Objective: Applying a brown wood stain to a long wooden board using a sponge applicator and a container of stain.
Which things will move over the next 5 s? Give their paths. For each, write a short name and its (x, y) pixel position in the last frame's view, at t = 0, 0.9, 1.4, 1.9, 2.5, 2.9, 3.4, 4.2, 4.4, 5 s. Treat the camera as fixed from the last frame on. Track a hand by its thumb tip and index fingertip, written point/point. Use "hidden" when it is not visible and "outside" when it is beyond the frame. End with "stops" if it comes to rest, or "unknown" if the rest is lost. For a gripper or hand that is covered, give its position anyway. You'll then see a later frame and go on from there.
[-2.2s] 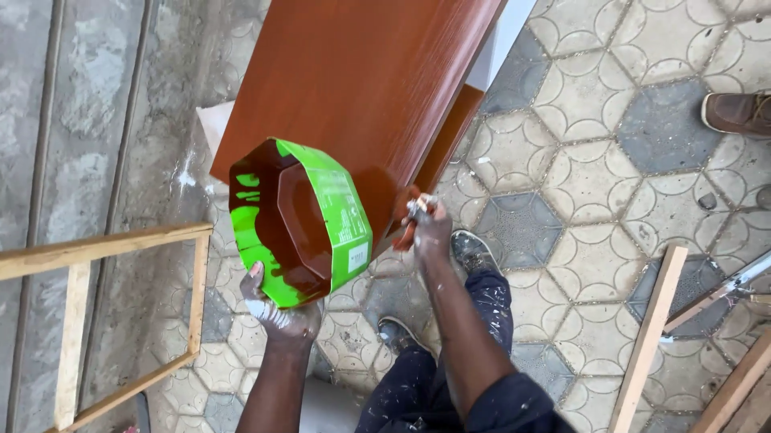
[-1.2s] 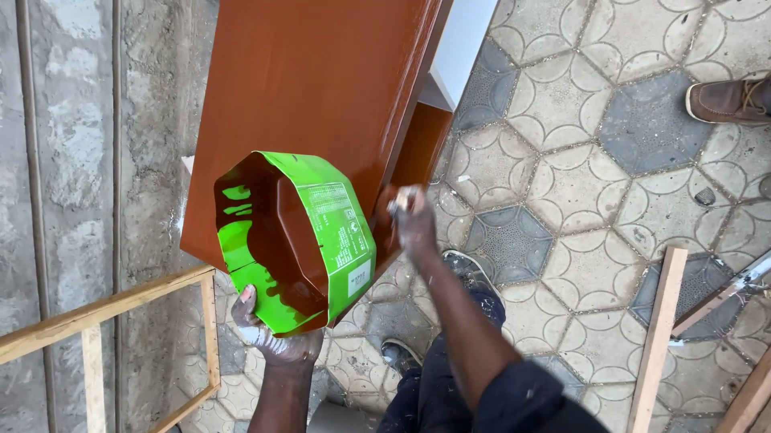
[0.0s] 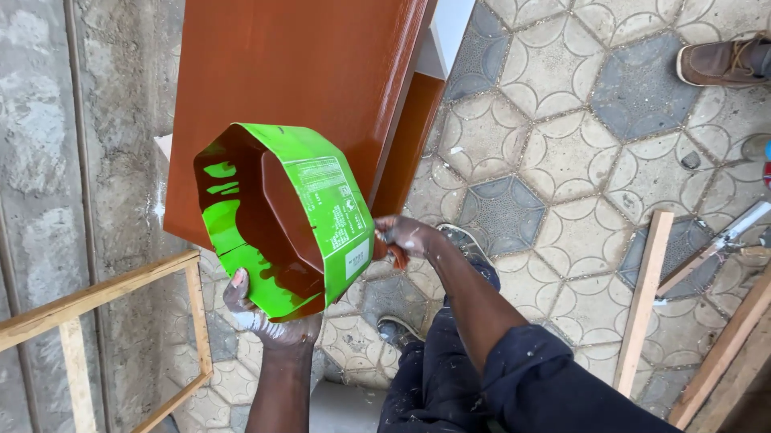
green plastic stain container: (283, 221) (221, 298) (218, 359) (249, 408) outside outside outside outside outside outside
brown-stained sponge applicator: (382, 244) (338, 329) (355, 315) (356, 415) outside outside outside outside outside outside
left hand: (241, 268)/(246, 230) (191, 349)/(196, 312) (185, 405)/(191, 371) outside/(228, 408) outside outside outside outside outside outside
right hand: (386, 240)/(373, 223) (342, 333)/(353, 330) (363, 309)/(364, 300) (364, 428)/(367, 401) outside outside outside outside outside outside

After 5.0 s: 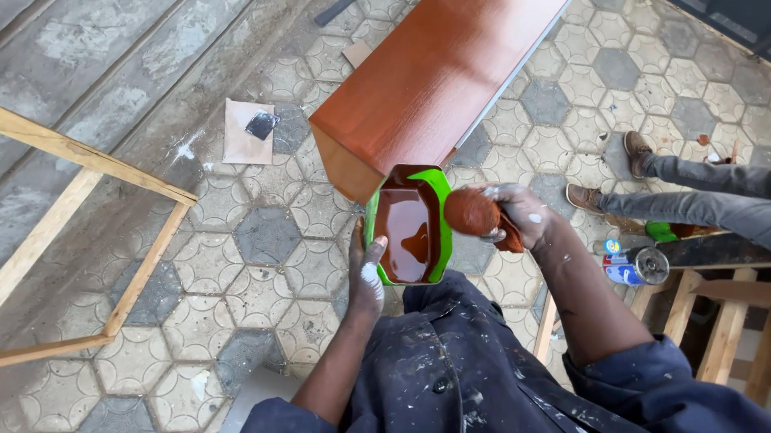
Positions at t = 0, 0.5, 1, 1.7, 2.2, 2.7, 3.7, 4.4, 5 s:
green plastic stain container: (407, 225) (382, 147) (331, 142) (313, 107) (317, 101) (330, 104) (313, 96) (327, 62) (382, 64)
brown-stained sponge applicator: (471, 212) (464, 132) (407, 127) (447, 93) (370, 176) (393, 161) (416, 101) (404, 107) (374, 87)
left hand: (386, 232)/(361, 210) (378, 165)/(351, 155) (320, 166)/(305, 162) (301, 130)/(297, 127) (310, 126)/(301, 121) (319, 133)/(314, 126) (301, 122)/(299, 118) (314, 83)/(292, 68) (353, 67)/(343, 62)
right hand: (478, 199)/(469, 197) (477, 133)/(470, 134) (407, 126)/(409, 123) (456, 93)/(454, 89) (371, 181)/(368, 178) (400, 160)/(404, 160) (408, 101)/(414, 100) (405, 108)/(405, 99) (381, 82)/(378, 78)

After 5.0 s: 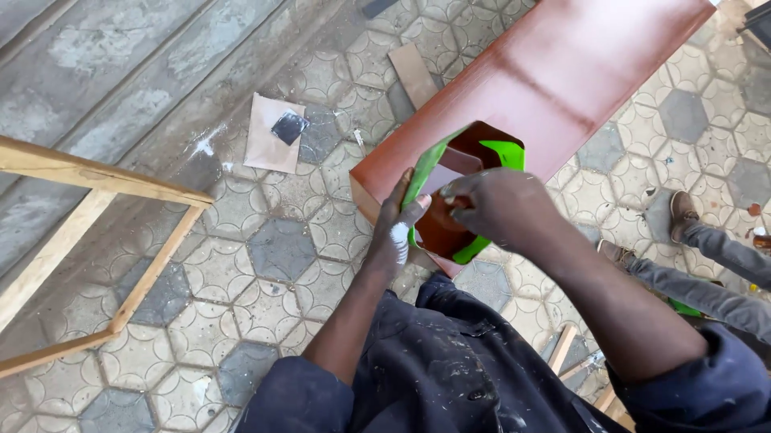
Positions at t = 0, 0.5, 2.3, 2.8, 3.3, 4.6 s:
green plastic stain container: (464, 186) (479, 191) (355, 122) (364, 112) (372, 116) (358, 107)
brown-stained sponge applicator: (449, 210) (452, 215) (386, 204) (415, 191) (502, 113) (475, 109)
left hand: (432, 193)/(415, 162) (444, 197)/(429, 169) (358, 156)/(333, 133) (354, 143)/(332, 119) (363, 136)/(350, 111) (344, 130)/(333, 106)
right hand: (461, 211)/(456, 199) (462, 220)/(470, 219) (392, 208)/(392, 200) (440, 192)/(425, 186) (498, 112)/(500, 112) (474, 105)/(483, 104)

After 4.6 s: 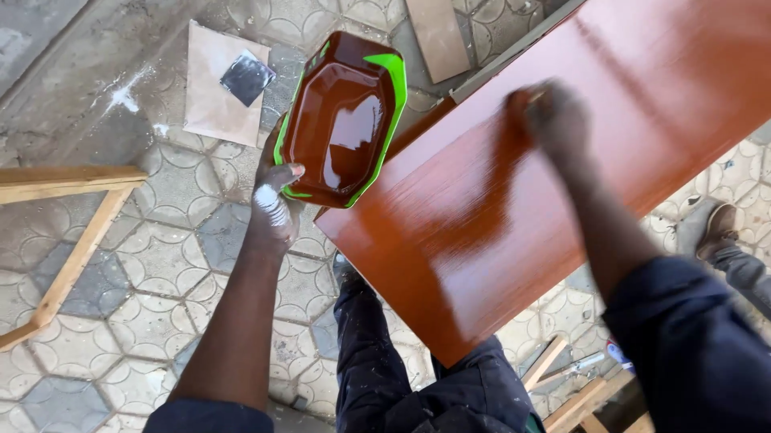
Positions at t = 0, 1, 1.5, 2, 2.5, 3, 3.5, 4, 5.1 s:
green plastic stain container: (341, 120) (338, 99) (378, 110) (297, 118) (302, 293) outside outside outside outside
brown-stained sponge applicator: (523, 109) (296, 240) (555, 7) (534, 110) (503, 267) outside outside outside outside
left hand: (314, 166)/(299, 111) (295, 158)/(275, 96) (328, 165)/(330, 151) (239, 194)/(221, 114) (284, 351)/(227, 280) outside outside outside outside
right hand: (522, 104)/(536, 103) (309, 244)/(306, 238) (557, 20)/(546, 8) (290, 213)/(303, 207) (505, 280)/(546, 219) outside outside outside outside

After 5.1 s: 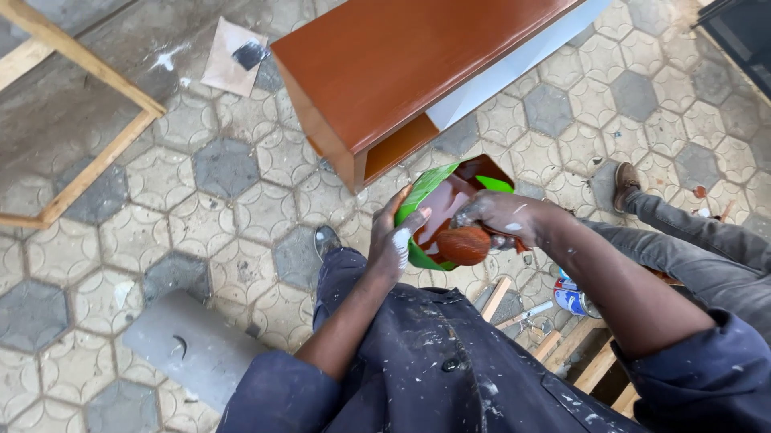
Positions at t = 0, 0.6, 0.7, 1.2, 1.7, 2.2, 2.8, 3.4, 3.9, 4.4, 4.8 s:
green plastic stain container: (452, 210) (439, 123) (439, 106) (458, 62) (468, 26) outside outside outside outside outside outside
brown-stained sponge applicator: (464, 244) (485, 133) (512, 100) (542, 49) (526, 43) (479, 74) outside (467, 81) (560, 14) outside (444, 71)
left hand: (431, 210)/(415, 186) (413, 130)/(401, 109) (414, 115)/(400, 94) (449, 79)/(427, 67) (469, 40)/(444, 36) outside (488, 6)/(477, 1) outside (469, 4)/(456, 2) outside outside
right hand: (459, 225)/(464, 234) (491, 121)/(479, 120) (530, 105)/(522, 102) (553, 51)/(547, 50) (524, 43)/(529, 38) (481, 75)/(481, 72) outside (474, 83)/(471, 87) (562, 14)/(564, 15) outside (447, 75)/(443, 70)

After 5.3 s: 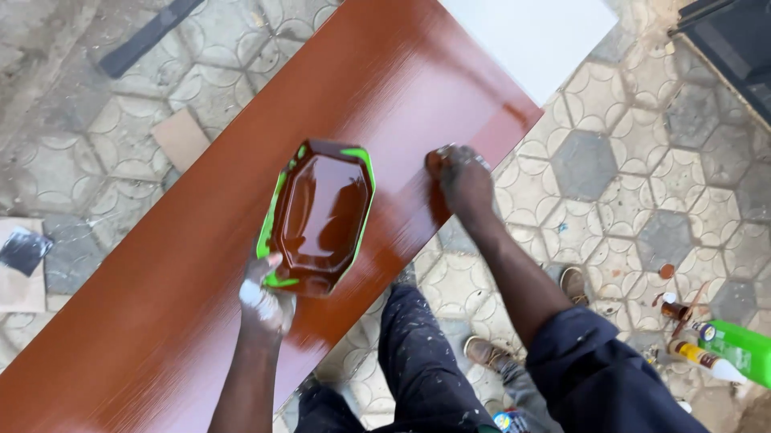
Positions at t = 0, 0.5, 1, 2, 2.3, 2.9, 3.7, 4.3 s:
green plastic stain container: (317, 218) (409, 196) (419, 196) (446, 190) (448, 190) (454, 272) outside outside
brown-stained sponge applicator: (438, 164) (538, 87) (498, 147) (544, 113) (542, 129) (549, 295) outside outside
left hand: (291, 251)/(268, 212) (374, 225)/(366, 193) (391, 228)/(377, 193) (416, 222)/(399, 190) (420, 223)/(388, 187) (428, 319)/(405, 253) outside outside
right hand: (443, 168)/(447, 163) (549, 82)/(540, 85) (501, 145)/(507, 149) (551, 113)/(545, 107) (546, 127)/(555, 124) (568, 298)/(564, 280) outside outside

